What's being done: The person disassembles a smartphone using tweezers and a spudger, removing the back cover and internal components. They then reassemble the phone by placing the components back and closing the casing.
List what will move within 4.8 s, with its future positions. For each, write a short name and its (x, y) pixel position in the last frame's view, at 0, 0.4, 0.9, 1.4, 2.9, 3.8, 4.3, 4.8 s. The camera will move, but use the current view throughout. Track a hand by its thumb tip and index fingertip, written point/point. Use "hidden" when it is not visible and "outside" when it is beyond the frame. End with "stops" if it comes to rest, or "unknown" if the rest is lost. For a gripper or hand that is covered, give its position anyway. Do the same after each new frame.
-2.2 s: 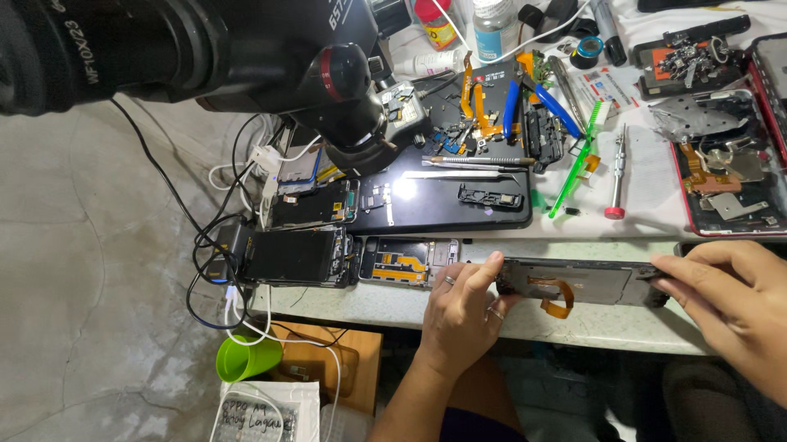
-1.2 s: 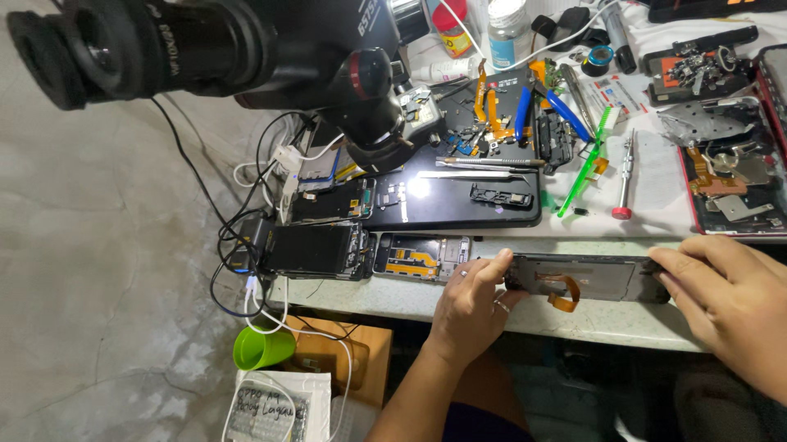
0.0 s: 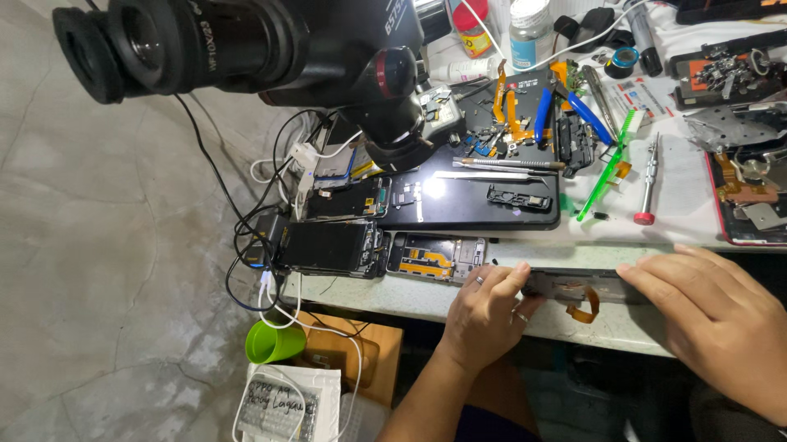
grey phone midframe: (593, 286) (601, 290) (590, 283) (596, 286) (590, 253) (585, 258) (585, 255) (578, 257)
left hand: (539, 299)/(524, 266) (553, 306)/(546, 265) (544, 297)/(540, 271) (534, 298)/(551, 277) (532, 271)/(532, 245) (534, 271)/(547, 260) (542, 270)/(550, 257) (589, 284)/(542, 260)
right hand: (663, 308)/(630, 264) (672, 292)/(643, 266) (661, 315)/(630, 272) (687, 315)/(639, 272) (643, 275)/(626, 243) (633, 282)/(638, 262) (628, 285)/(633, 259) (614, 290)/(611, 260)

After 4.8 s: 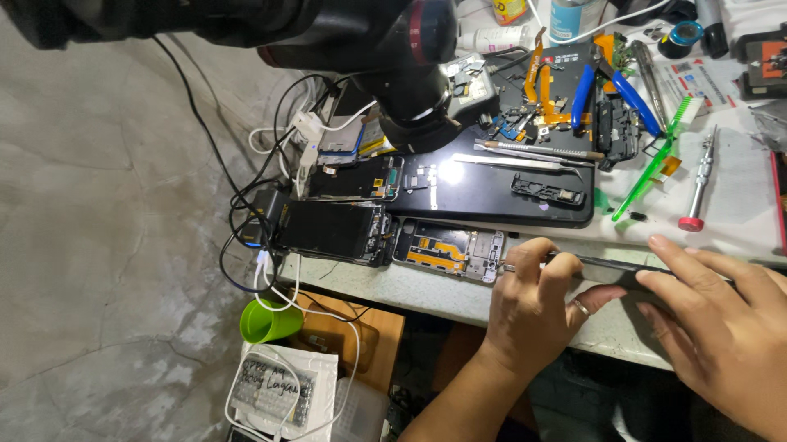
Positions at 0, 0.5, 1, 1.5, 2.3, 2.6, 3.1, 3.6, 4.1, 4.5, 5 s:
grey phone midframe: (610, 264) (613, 270) (621, 263) (622, 265) (619, 264) (620, 262) (619, 263) (624, 263) (628, 264) (624, 273) (623, 257)
phone display panel with orange flex cable: (610, 275) (614, 275) (624, 273) stops
left hand: (619, 295)/(570, 265) (628, 292)/(567, 267) (619, 287)/(576, 267) (621, 286)/(585, 262) (617, 286)/(581, 262) (615, 284)/(587, 261) (617, 286)/(580, 268) (616, 288)/(594, 259) (607, 291)/(593, 262) (603, 289)/(589, 276) (583, 272)/(586, 260)
right hand: (646, 303)/(650, 271) (644, 307)/(649, 273) (654, 303)/(656, 266) (648, 309)/(656, 268) (646, 312)/(655, 271) (647, 313)/(652, 270) (644, 310)/(650, 267) (646, 312)/(645, 266) (648, 317)/(648, 267) (655, 318)/(646, 272) (646, 309)/(647, 255)

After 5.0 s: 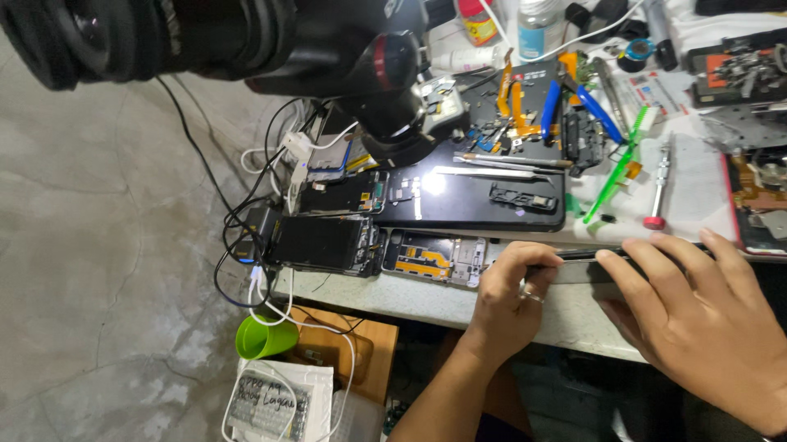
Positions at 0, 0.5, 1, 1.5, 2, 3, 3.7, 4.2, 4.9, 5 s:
grey phone midframe: (587, 254) (584, 274) (582, 293) (580, 311) (577, 316) (575, 320) (611, 244) (644, 254) (654, 253) (660, 251)
phone display panel with orange flex cable: (587, 270) (578, 288) (587, 302) (594, 313) (589, 313) (593, 307) (654, 240) (719, 265) (711, 266) (719, 264)
left hand: (553, 270)/(553, 258) (543, 273)/(541, 259) (521, 289)/(544, 255) (554, 314)/(553, 233) (546, 300)/(526, 236) (542, 294)/(544, 234) (600, 354)/(589, 249) (597, 348)/(583, 252) stops
right hand: (611, 301)/(606, 251) (585, 324)/(586, 244) (586, 348)/(592, 260) (578, 334)/(592, 282) (568, 323)/(585, 281) (572, 323)/(592, 264) (607, 311)/(651, 205) (603, 336)/(609, 263) (615, 322)/(606, 254) (623, 318)/(611, 253)

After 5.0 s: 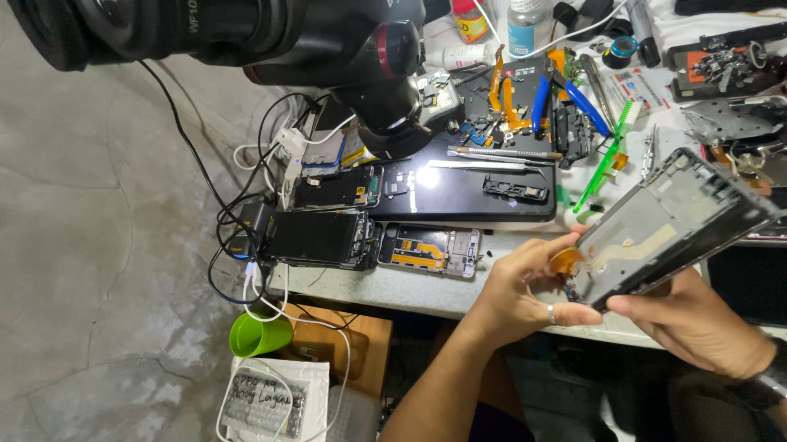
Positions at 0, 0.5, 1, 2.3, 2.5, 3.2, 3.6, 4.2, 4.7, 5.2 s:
grey phone midframe: (652, 233) (647, 232) (652, 237) (623, 215) (615, 212) (638, 215) (653, 224) (664, 239) (654, 234) (670, 238)
phone display panel with orange flex cable: (707, 243) (696, 248) (702, 261) (717, 221) (719, 228) (707, 239) (714, 253) (733, 261) (722, 263) (712, 285)
left hand: (593, 322)/(578, 241) (573, 304)/(558, 294) (595, 328)/(561, 273) (564, 304)/(525, 212) (561, 300)/(525, 222) (580, 318)/(548, 282) (580, 325)/(566, 275) (584, 333)/(577, 254) (580, 331)/(574, 261) (570, 312)/(564, 244)
right hand: (617, 300)/(604, 238) (645, 287)/(608, 230) (642, 293)/(614, 240) (663, 252)/(662, 217) (639, 270)/(647, 219) (647, 286)/(637, 272) (619, 290)/(611, 263) (611, 303)/(610, 274) (621, 323)/(629, 294) (617, 308)/(612, 285)

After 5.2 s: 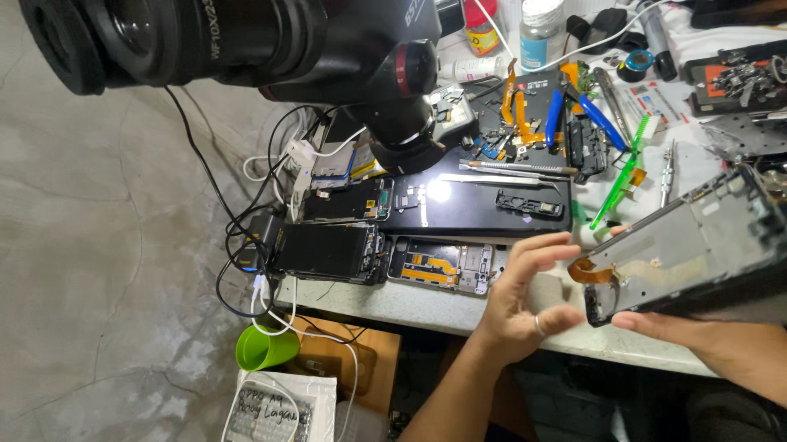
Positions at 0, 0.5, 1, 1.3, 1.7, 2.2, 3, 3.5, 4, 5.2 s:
grey phone midframe: (682, 249) (620, 284) (600, 307) (630, 270) (633, 261) (632, 247) (622, 228) (595, 219) (559, 208) (653, 296)
phone display panel with orange flex cable: (726, 298) (692, 320) (651, 340) (708, 314) (704, 310) (687, 284) (706, 257) (719, 257) (749, 247) outside
left hand: (583, 325)/(576, 255) (581, 290)/(577, 274) (572, 288)/(567, 284) (559, 284)/(557, 281) (549, 277)/(549, 275) (581, 303)/(587, 282) (585, 320)/(564, 252) (581, 310)/(537, 248) (572, 296)/(521, 247) (562, 344)/(581, 298)
right hand: (628, 320)/(622, 296) (593, 325)/(590, 267) (613, 346)/(600, 278) (645, 341)/(582, 332) (617, 356)/(573, 318) (589, 329)/(596, 300) (616, 307)/(631, 246) (638, 288)/(681, 216) (712, 242)/(774, 188) outside/(740, 176)

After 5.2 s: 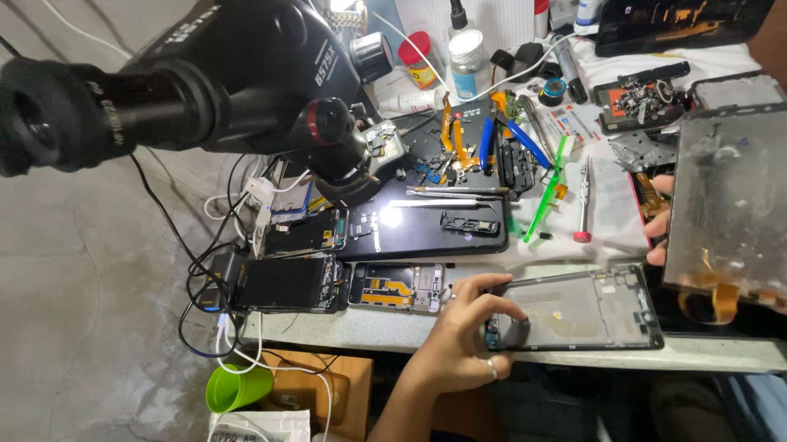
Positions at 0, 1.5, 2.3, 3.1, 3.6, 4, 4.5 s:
grey phone midframe: (573, 309) (531, 311) stops
phone display panel with orange flex cable: (732, 203) (616, 234) (600, 243) (586, 278) (583, 277) (574, 266) (535, 248)
left hand: (500, 362)/(513, 316) (614, 378)/(641, 351) (657, 381)/(608, 288) (586, 298)/(571, 231) (590, 309)/(573, 285) (576, 293)/(580, 268) (523, 279)/(530, 278)
right hand: (699, 225)/(658, 187) (710, 190)/(568, 214) (669, 198)/(561, 214) (629, 215)/(555, 244) (621, 217)/(549, 245) (623, 227)/(544, 258) (530, 304)/(564, 213)

